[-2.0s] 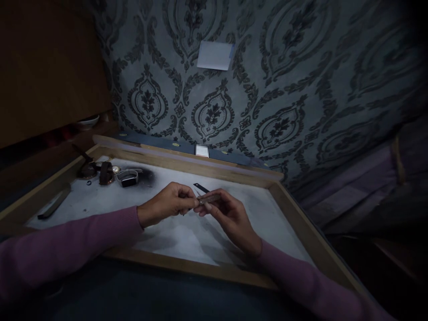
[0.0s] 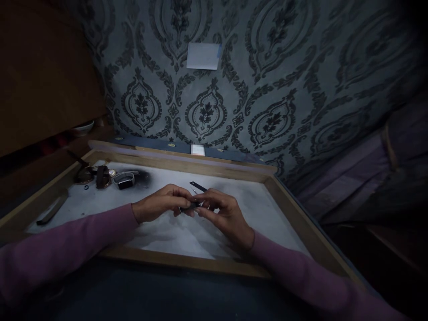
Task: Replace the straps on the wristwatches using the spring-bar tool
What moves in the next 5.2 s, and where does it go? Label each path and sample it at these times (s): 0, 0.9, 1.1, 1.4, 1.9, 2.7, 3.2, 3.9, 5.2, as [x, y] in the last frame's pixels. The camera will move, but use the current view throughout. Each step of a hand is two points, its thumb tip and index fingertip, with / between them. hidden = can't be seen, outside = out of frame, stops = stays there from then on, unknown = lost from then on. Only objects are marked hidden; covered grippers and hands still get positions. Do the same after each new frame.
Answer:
wristwatch with black strap: [192, 205] [189, 195] [190, 198] [200, 196] [227, 191] [260, 191] stops
left hand: [194, 205]/[197, 208] [187, 190]/[187, 185] [188, 192]/[189, 187] [186, 192]/[186, 189] [187, 195]/[185, 193] [189, 194]/[186, 194] [178, 177]/[177, 175] [129, 206]/[129, 205] [125, 207]/[128, 209]
right hand: [195, 208]/[192, 200] [196, 209]/[190, 204] [196, 207]/[190, 208] [204, 205]/[203, 206] [231, 198]/[230, 198] [270, 198]/[262, 198] [268, 194]/[259, 191] [246, 217]/[243, 223] [246, 217]/[243, 221]

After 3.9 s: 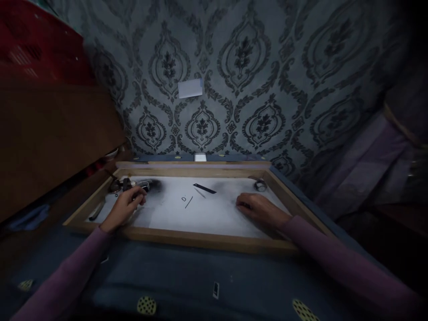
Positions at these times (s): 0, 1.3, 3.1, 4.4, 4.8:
right hand: [240, 205]/[239, 211] [239, 205]/[239, 209] [208, 192]/[207, 196] stops

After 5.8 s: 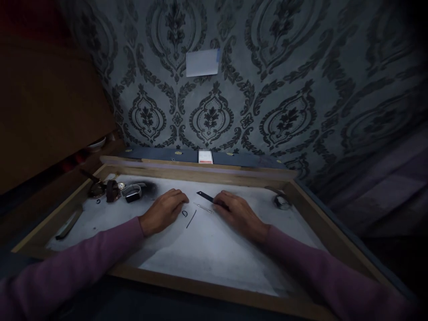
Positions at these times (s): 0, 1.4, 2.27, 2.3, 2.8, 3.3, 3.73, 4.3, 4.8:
left hand: [182, 202]/[189, 205] [161, 188]/[169, 187] [138, 187]/[136, 184] [139, 187]/[136, 184] [106, 171]/[113, 167] [88, 180]/[100, 177] [85, 181]/[96, 180] [98, 182]/[106, 182] [108, 185]/[104, 181]
right hand: [216, 206]/[214, 206] [204, 208]/[210, 216] stops

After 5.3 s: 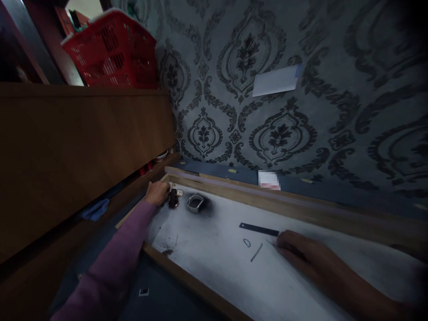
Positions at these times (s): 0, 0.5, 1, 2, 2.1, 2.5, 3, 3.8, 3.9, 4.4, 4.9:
wristwatch with reddish-brown leather strap: hidden hidden hidden hidden hidden hidden [153, 201] [273, 267] [287, 268] [283, 250] [280, 253]
rose-gold wristwatch with brown strap: [173, 199] [173, 199] [178, 200] [175, 189] [175, 192] [178, 202] stops
left hand: [170, 194]/[167, 190] [165, 192]/[165, 197] [173, 192]/[180, 189] [173, 187]/[180, 182] unknown
right hand: [276, 244]/[281, 257] [280, 250]/[279, 254] [285, 252]/[284, 258] [275, 242]/[282, 256] [276, 242]/[283, 256] [276, 244]/[280, 255] [277, 244]/[283, 258] [276, 267]/[270, 254] [282, 263]/[278, 255] [283, 257]/[282, 251] [279, 255]/[286, 260]

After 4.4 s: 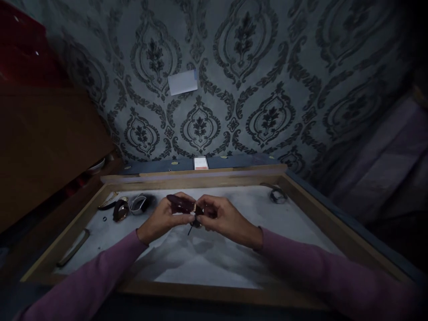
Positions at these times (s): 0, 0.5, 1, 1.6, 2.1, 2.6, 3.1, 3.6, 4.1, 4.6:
wristwatch with reddish-brown leather strap: [194, 213] [192, 216] [189, 219] [185, 223] [183, 224] [187, 219] [195, 215] stops
left hand: [198, 216]/[193, 200] [198, 217]/[192, 210] [189, 214]/[191, 212] [192, 216]/[190, 219] [197, 215]/[192, 222] [194, 214]/[194, 215] [198, 225]/[198, 219] [198, 221]/[197, 227] [196, 217]/[196, 222] [195, 218]/[197, 210]
right hand: [195, 218]/[195, 214] [191, 218]/[197, 219] [190, 220]/[197, 218] [189, 226]/[196, 222] [189, 212]/[192, 212] [196, 204]/[199, 215] [201, 198]/[202, 207] [199, 199]/[201, 207] [199, 204]/[201, 213] [200, 207]/[202, 215]

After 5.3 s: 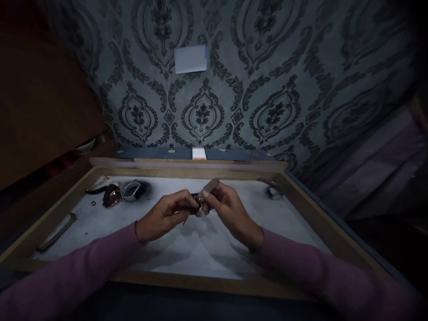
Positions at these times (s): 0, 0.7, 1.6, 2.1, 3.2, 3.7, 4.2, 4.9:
wristwatch with reddish-brown leather strap: [199, 202] [195, 198] [195, 200] [188, 201] [197, 205] [192, 198] [171, 174] [182, 185]
thin silver spring-bar tool: hidden hidden hidden hidden hidden [207, 211] [203, 205] [210, 195]
left hand: [193, 213]/[195, 212] [193, 205]/[194, 201] [193, 206]/[189, 204] [187, 205]/[179, 196] [196, 217]/[195, 194] [190, 200]/[187, 199] [174, 175]/[171, 177] [184, 188]/[181, 186]
right hand: [200, 190]/[203, 197] [201, 188]/[203, 196] [197, 195]/[197, 196] [196, 206]/[190, 208] [211, 189]/[210, 186] [211, 184]/[209, 178] [206, 208]/[207, 206] [210, 198]/[211, 200]

